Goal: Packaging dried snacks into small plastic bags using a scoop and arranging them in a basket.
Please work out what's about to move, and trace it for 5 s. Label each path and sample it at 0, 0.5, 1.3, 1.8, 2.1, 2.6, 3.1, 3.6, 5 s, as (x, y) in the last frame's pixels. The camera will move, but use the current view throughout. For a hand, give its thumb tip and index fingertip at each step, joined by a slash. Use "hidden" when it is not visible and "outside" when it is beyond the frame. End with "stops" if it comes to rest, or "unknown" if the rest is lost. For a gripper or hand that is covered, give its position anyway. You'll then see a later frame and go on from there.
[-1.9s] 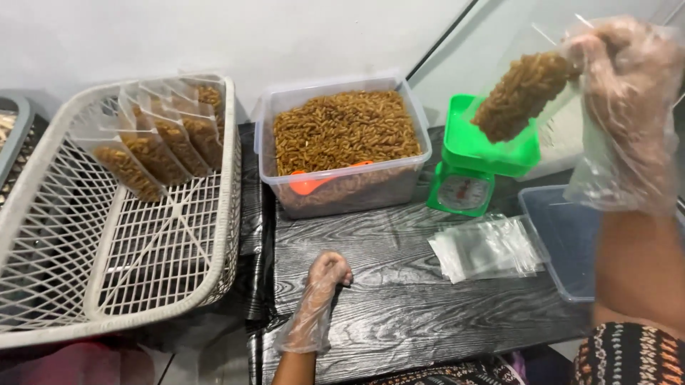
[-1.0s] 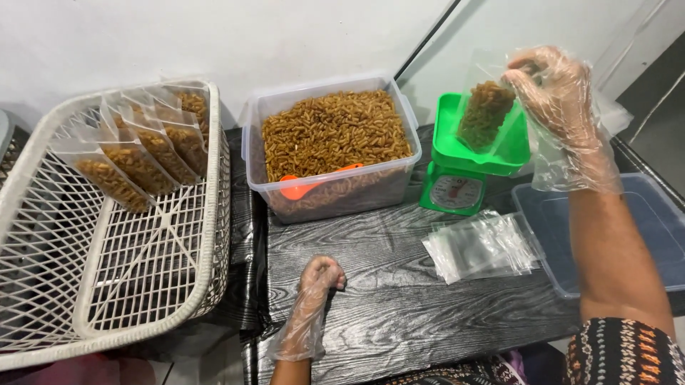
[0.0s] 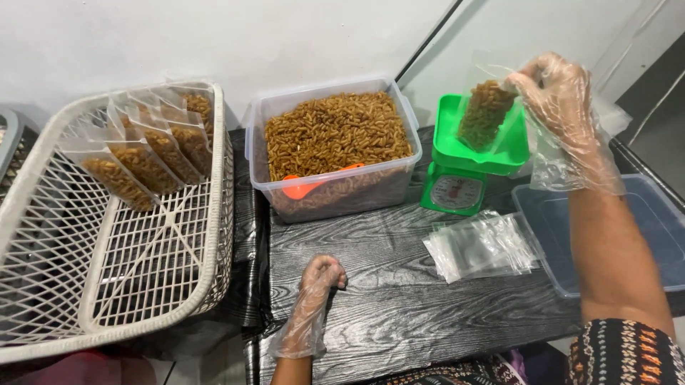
clear bag filled with brown snacks: (486, 112) (448, 151) (353, 302) (354, 302) (356, 303) (356, 307) (360, 312) (358, 307) (334, 326)
left hand: (338, 266)/(336, 266) (342, 268)/(337, 267) (348, 263)/(354, 259) (340, 264)/(346, 260) (334, 265)/(344, 261) (335, 266)/(346, 268) (347, 268)/(351, 272) (339, 264)/(343, 267) (324, 325)/(360, 267)
right hand: (511, 79)/(518, 84) (501, 104)/(500, 117) (347, 257)/(349, 258) (355, 259)/(356, 260) (355, 257)/(357, 255) (354, 262)/(356, 262) (355, 268)/(355, 265) (357, 264)/(358, 262) (360, 302)/(342, 284)

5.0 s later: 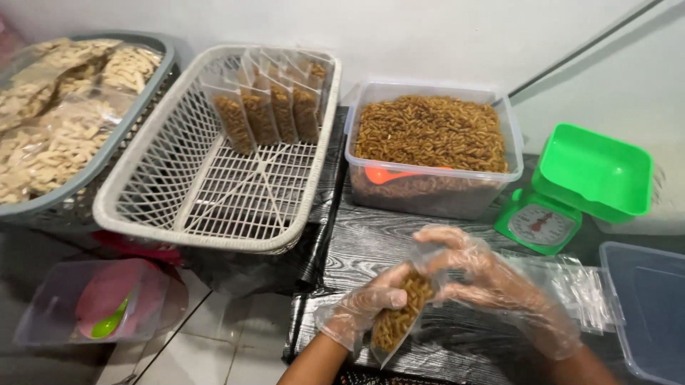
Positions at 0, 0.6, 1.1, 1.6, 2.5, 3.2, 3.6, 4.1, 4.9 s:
clear bag filled with brown snacks: (400, 308) (363, 173) (231, 123) (239, 122) (260, 194) (231, 152) (227, 121) (227, 117) (252, 95)
left hand: (406, 300)/(442, 262) (298, 259)/(291, 185) (217, 194)/(194, 170) (215, 149)/(201, 115) (195, 148)/(203, 126) (162, 121)/(154, 119) (195, 137)/(195, 131) (193, 145)/(187, 139) (215, 140)/(193, 133)
right hand: (440, 293)/(427, 270) (350, 128)/(369, 124) (200, 81)/(210, 79) (215, 65)/(220, 67) (271, 197)/(269, 180) (248, 139)/(243, 131) (208, 77)/(201, 75) (222, 61)/(215, 62) (264, 132)/(245, 135)

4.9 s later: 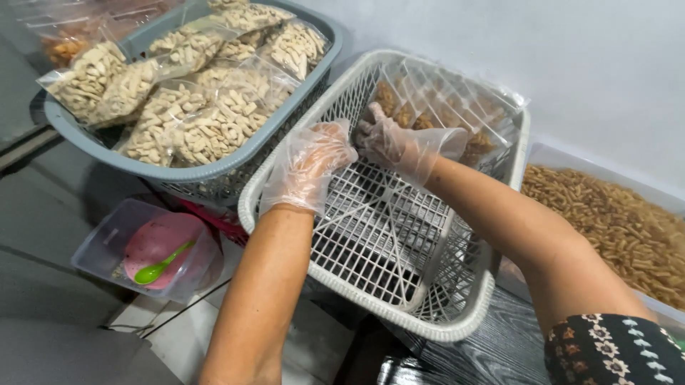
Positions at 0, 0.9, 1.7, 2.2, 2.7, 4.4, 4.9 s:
clear bag filled with brown snacks: (380, 102) (389, 96) (387, 101) (408, 113) stops
left hand: (362, 150)/(336, 131) (361, 154)/(339, 141) (355, 152)/(341, 135) (362, 144)/(352, 122) (472, 163)/(465, 136) (458, 175)/(442, 152) outside/(674, 225)
right hand: (389, 147)/(365, 142) (383, 150)/(362, 134) (385, 155)/(374, 121) (535, 259)/(509, 230) outside outside outside

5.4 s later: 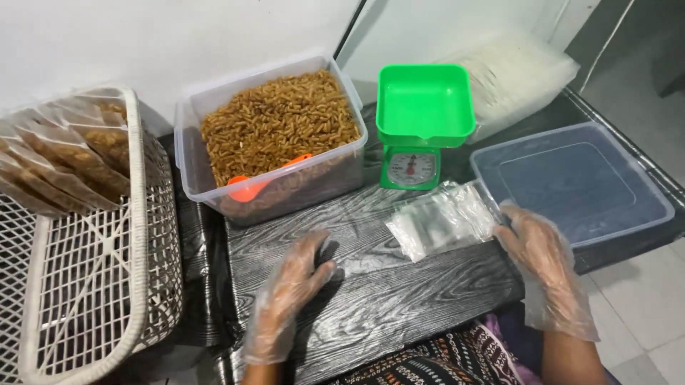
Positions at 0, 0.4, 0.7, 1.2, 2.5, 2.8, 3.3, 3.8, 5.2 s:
small clear plastic bag: (449, 217) (439, 217) (439, 218) (372, 245) (334, 270) (326, 269) (334, 266) (321, 271) (225, 218)
orange plastic scoop: (257, 184) (257, 184) (257, 184) (257, 184) (257, 184) (257, 184) (257, 184) (257, 184) (230, 150)
left hand: (333, 263)/(326, 229) (340, 265)/(332, 244) (339, 265)/(332, 245) (388, 276)/(338, 217) (357, 284)/(316, 244) (355, 282)/(312, 241) (363, 287)/(316, 239) (328, 295)/(288, 253) (231, 199)/(191, 176)
right hand: (495, 226)/(497, 207) (458, 221)/(487, 209) (461, 213)/(479, 204) (394, 246)/(391, 241) (355, 266)/(356, 260) (350, 269)/(342, 266) (339, 274)/(334, 287) (343, 254)/(323, 245) (254, 140)/(255, 143)

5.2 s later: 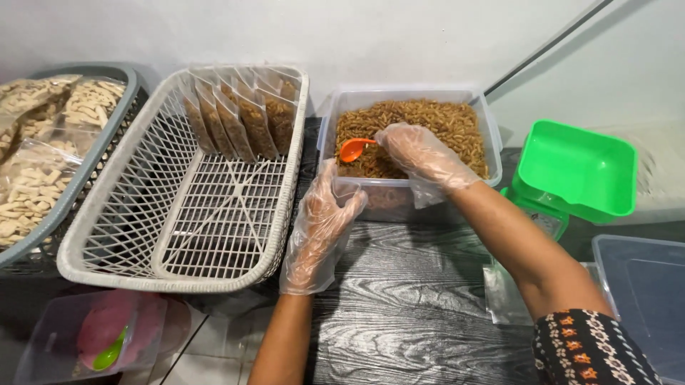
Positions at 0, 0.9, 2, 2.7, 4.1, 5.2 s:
orange plastic scoop: (359, 148) (420, 174) (351, 152) (371, 170) (359, 144) (393, 176)
left hand: (365, 190)/(337, 159) (362, 189)/(337, 162) (369, 171)/(337, 155) (367, 176)/(338, 160) stops
right hand: (390, 146)/(388, 150) (438, 151)/(445, 154) (384, 136)/(406, 146) (397, 163)/(391, 160) (397, 141)/(419, 145) (395, 153)/(391, 164)

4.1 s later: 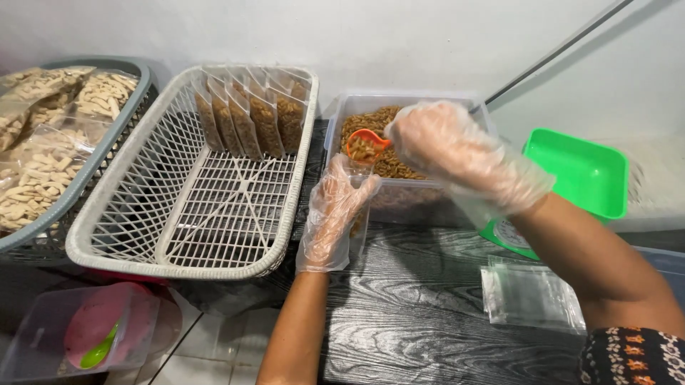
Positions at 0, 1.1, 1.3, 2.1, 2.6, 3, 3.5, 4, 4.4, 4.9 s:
orange plastic scoop: (370, 145) (402, 177) (422, 175) (366, 147) (377, 136) (386, 179) (427, 172) (380, 141) (369, 151) (383, 174)
right hand: (407, 144)/(428, 148) (405, 156)/(400, 166) (411, 144)/(414, 151) (398, 140)/(414, 148) (397, 147)/(407, 148) (408, 178)/(404, 171) (443, 158)/(444, 144) (412, 137)/(422, 139) (400, 150)/(412, 155) (386, 170)/(392, 171)

